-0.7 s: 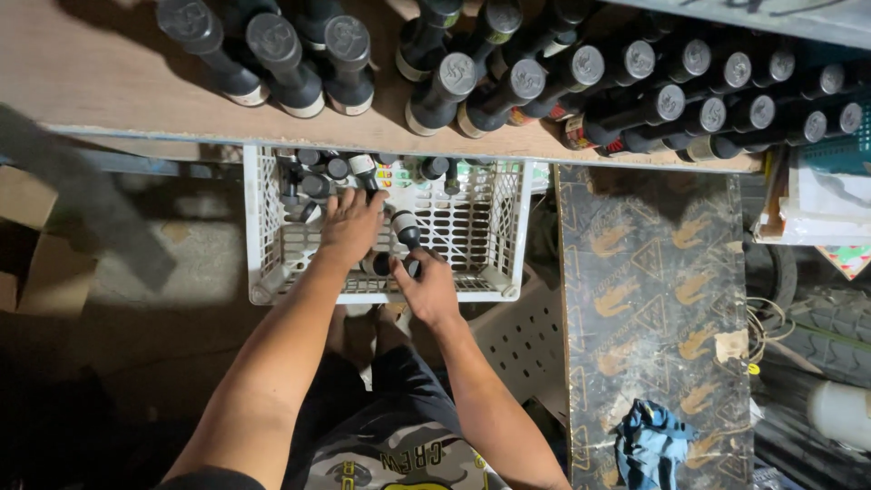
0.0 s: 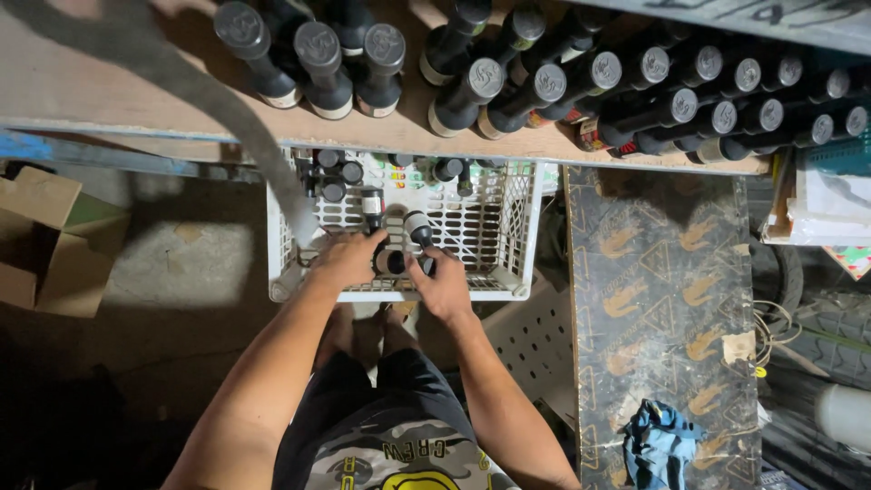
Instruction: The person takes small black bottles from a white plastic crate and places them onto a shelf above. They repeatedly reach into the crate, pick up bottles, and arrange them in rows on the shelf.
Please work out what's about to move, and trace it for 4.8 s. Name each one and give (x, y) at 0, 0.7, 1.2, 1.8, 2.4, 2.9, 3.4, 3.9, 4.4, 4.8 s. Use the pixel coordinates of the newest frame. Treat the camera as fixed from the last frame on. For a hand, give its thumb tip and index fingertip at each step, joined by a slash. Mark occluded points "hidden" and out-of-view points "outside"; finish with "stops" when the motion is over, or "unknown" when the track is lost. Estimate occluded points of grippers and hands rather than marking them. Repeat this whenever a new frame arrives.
small black bottle: (372, 214) (373, 197) (355, 196) (371, 199) (388, 216) (382, 235) (520, 265) (550, 252) (571, 196) (595, 171)
small black bottle: (421, 231) (435, 210) (427, 188) (421, 195) (449, 189) (459, 228) (566, 235) (593, 216) (621, 151) (648, 129)
small black bottle: (395, 261) (398, 240) (418, 225) (416, 237) (435, 251) (417, 299) (589, 340) (631, 293) (732, 166) (705, 105)
small black bottle: hidden (313, 248) hidden hidden hidden (262, 266) hidden hidden hidden hidden
left hand: (364, 265)/(384, 227) (372, 244)/(379, 218) (368, 202)/(374, 212) (390, 211)/(396, 210) (421, 236)/(414, 208) (435, 266)/(405, 231) (568, 312)/(528, 296) (602, 284)/(583, 258) (657, 206)/(602, 174) (668, 186)/(629, 158)
right hand: (409, 259)/(419, 266) (426, 239)/(430, 244) (403, 209)/(417, 220) (399, 224)/(413, 231) (402, 238)/(427, 238) (427, 250)/(452, 247) (568, 271)/(570, 259) (602, 251)/(626, 211) (681, 143)/(730, 116) (650, 131)/(704, 111)

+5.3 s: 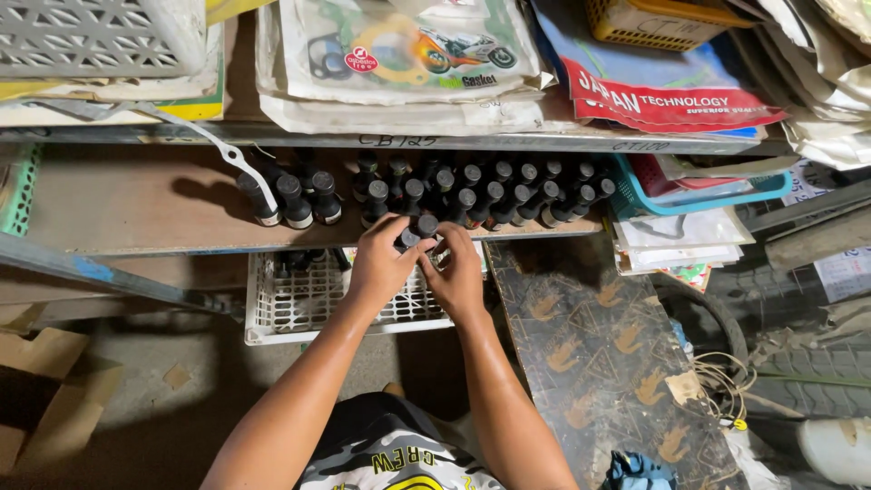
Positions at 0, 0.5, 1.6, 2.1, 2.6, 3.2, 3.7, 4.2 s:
small black bottle: (426, 227) (438, 215) (445, 225) stops
small black bottle: hidden hidden (366, 235) (365, 226) (365, 215) (364, 233) stops
left hand: (435, 243)/(423, 225) (425, 235)/(420, 210) (383, 224)/(383, 224) (364, 220)/(359, 203) (347, 234)/(346, 221) (344, 304)/(351, 297) (372, 341)/(365, 353) (367, 332)/(357, 344)
right hand: (421, 255)/(432, 228) (427, 232)/(449, 218) (397, 240)/(402, 240) (363, 261)/(374, 231) (359, 240)/(375, 226) (360, 320)/(363, 315) (392, 330)/(385, 349) (397, 323)/(406, 328)

